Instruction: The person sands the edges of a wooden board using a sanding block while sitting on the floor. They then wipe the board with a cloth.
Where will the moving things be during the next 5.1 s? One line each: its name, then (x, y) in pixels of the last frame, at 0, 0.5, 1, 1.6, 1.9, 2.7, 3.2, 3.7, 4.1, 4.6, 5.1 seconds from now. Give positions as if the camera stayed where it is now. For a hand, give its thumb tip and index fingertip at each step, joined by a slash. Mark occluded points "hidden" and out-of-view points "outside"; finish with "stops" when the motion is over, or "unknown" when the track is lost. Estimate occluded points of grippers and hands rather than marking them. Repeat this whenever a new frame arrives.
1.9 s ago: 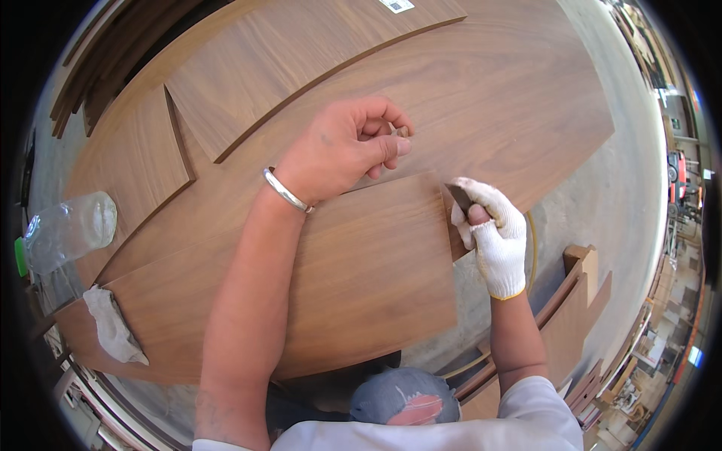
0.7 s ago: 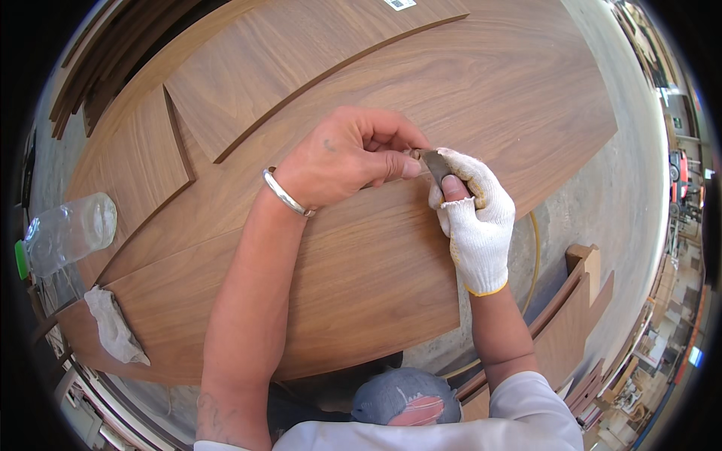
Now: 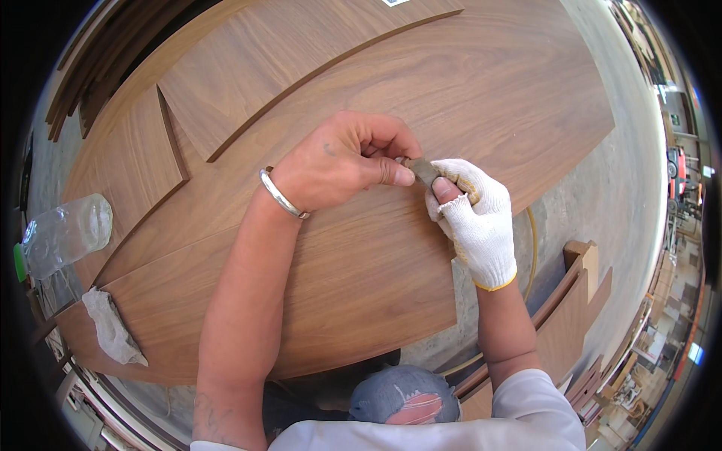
small metal scraper blade: (425, 173) (430, 177) (461, 183) (431, 179) (429, 182) (430, 178) (430, 179) (439, 187) (434, 179) (436, 176) (428, 170)
small brown filler piece: (403, 161) (410, 165) (397, 133) stops
left hand: (414, 182)/(415, 165) (414, 182)/(418, 168) (406, 145)/(404, 140) (405, 142)/(404, 141) (407, 144)/(405, 142) (406, 145)/(405, 140) (405, 145)/(404, 140) (413, 141)/(410, 142) stops
right hand: (435, 181)/(422, 174) (440, 180)/(424, 175) (469, 197)/(460, 173) (450, 206)/(441, 177) (454, 205)/(439, 178) (458, 210)/(436, 175) (458, 210)/(435, 179) (459, 228)/(441, 188) (455, 223)/(436, 180) (451, 214)/(439, 176) (443, 217)/(428, 174)

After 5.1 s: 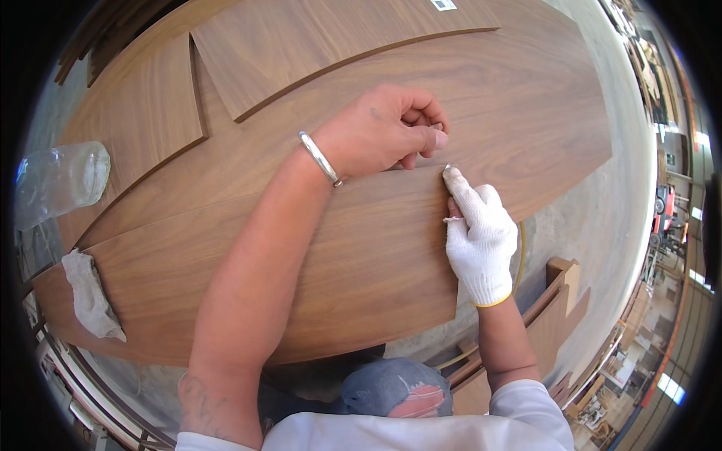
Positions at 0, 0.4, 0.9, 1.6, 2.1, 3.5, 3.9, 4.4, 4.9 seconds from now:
small metal scraper blade: (448, 169) (457, 173) (470, 194) (486, 200) (527, 228) (455, 172) (456, 171) (475, 167) (453, 172)
right hand: (454, 215)/(449, 172) (472, 219)/(456, 175) (481, 232)/(468, 195) (487, 207)/(482, 197) (523, 232)/(516, 227) (461, 170)/(473, 171) (465, 168)/(474, 168) (482, 167)/(488, 172) (456, 172)/(470, 172)

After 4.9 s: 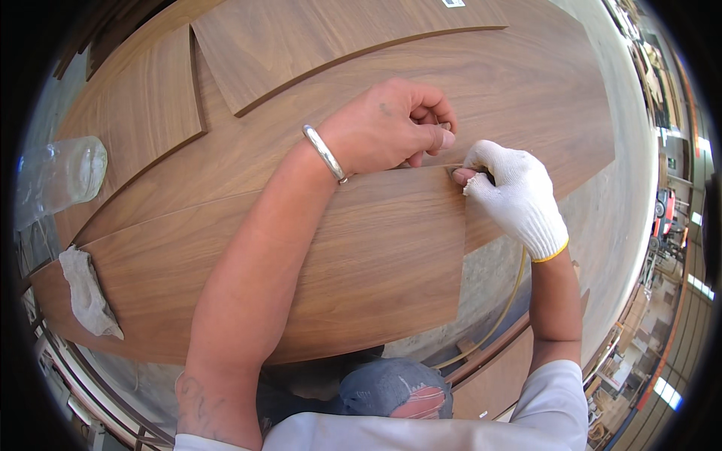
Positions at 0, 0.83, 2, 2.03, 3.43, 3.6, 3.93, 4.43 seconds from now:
small metal scraper blade: (458, 171) (464, 165) (490, 163) (490, 164) (465, 164) (488, 162) (501, 168) (500, 159)
small brown filler piece: (444, 126) (447, 127) (451, 130) (449, 128) (442, 126) (446, 126) (437, 130) (410, 197)
left hand: (451, 139)/(447, 138) (453, 141)/(448, 139) (455, 140)/(449, 140) (454, 140)/(448, 140) (449, 140)/(444, 138) (447, 140)/(444, 137) (441, 144)/(440, 139) (410, 198)/(420, 190)
right hand: (461, 171)/(475, 172) (473, 163)/(488, 168) (498, 163)/(505, 169) (495, 165)/(502, 171) (477, 161)/(491, 164) (497, 166)/(503, 172) (501, 164)/(499, 170) (509, 153)/(503, 158)

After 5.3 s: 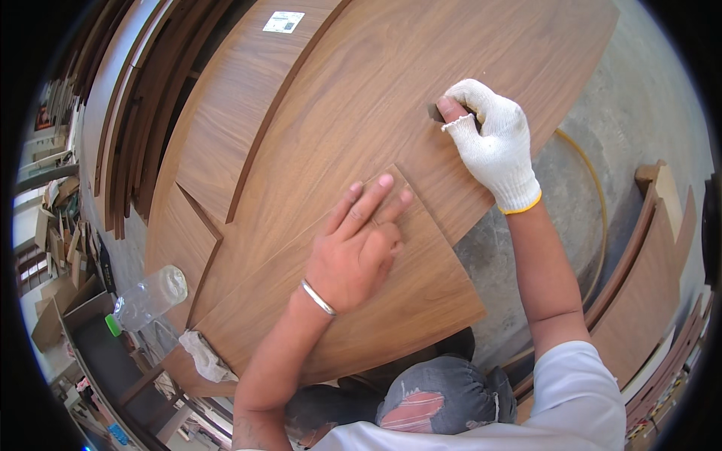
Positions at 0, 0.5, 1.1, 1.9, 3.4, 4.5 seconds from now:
small metal scraper blade: (437, 112) (437, 111) (436, 111) (442, 106) (264, 392) (319, 373)
left hand: (388, 237)/(387, 239) (373, 203)/(370, 203) (372, 217)/(368, 217) (332, 270)/(337, 265) (315, 374)/(315, 374) (320, 362)/(315, 358)
right hand: (438, 100)/(449, 109) (439, 99)/(450, 108) (439, 99)/(448, 109) (453, 94)/(455, 102) (279, 380)/(285, 379) (336, 365)/(342, 357)

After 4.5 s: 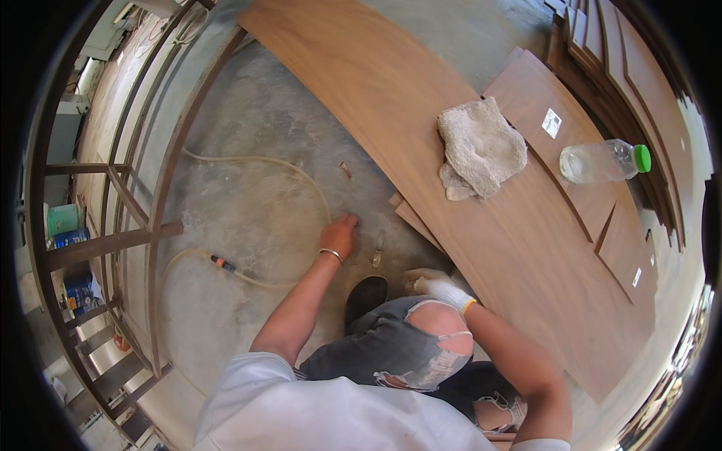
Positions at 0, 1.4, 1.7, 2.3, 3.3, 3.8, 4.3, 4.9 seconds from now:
long wooden board: (434, 163) (434, 163) (434, 163) (434, 163) (541, 284) (543, 342) (488, 404) (440, 427)
off-white cloth rag: (481, 148) (539, 274) (554, 267) (611, 323) (610, 313) stops
left hand: (353, 229)/(357, 221) (497, 256)/(506, 236) (364, 197)/(395, 174) (328, 110)/(357, 91) (538, 261)/(555, 247) (577, 397)/(581, 380) (539, 425)/(542, 418) (562, 380)/(568, 372)
right hand: (415, 283)/(407, 277) (508, 300)/(526, 262) (525, 288)/(539, 257) (601, 328)/(623, 327) (552, 359)/(550, 342) (522, 403)/(529, 390) (460, 442)/(472, 433) outside

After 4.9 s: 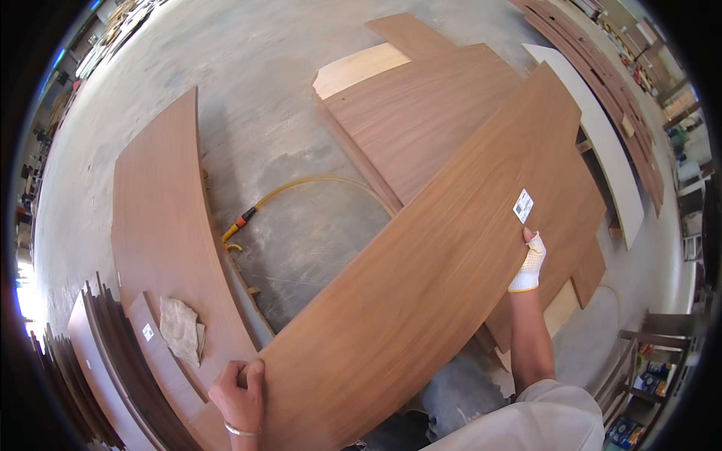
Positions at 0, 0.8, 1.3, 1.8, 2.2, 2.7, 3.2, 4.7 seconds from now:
long wooden board: (434, 265) (457, 284) (451, 249) (466, 171) (512, 135) (433, 165) stops
off-white cloth rag: (182, 329) (182, 329) (182, 329) (182, 329) (182, 329) (182, 329) (182, 329) (241, 324)
left hand: (253, 365)/(246, 369) (254, 233)/(243, 251) (304, 202)/(305, 191) (302, 320)/(305, 311) (303, 368)/(305, 360) (300, 399)/(275, 381) (295, 391)/(273, 379) (236, 418)/(223, 422)
right hand: (526, 229)/(515, 222) (511, 315)/(502, 297) (490, 303)/(475, 288) (499, 214)/(489, 213) (522, 169)/(511, 160) (437, 236)/(425, 224) (386, 263)/(372, 240) (269, 316)/(250, 312)

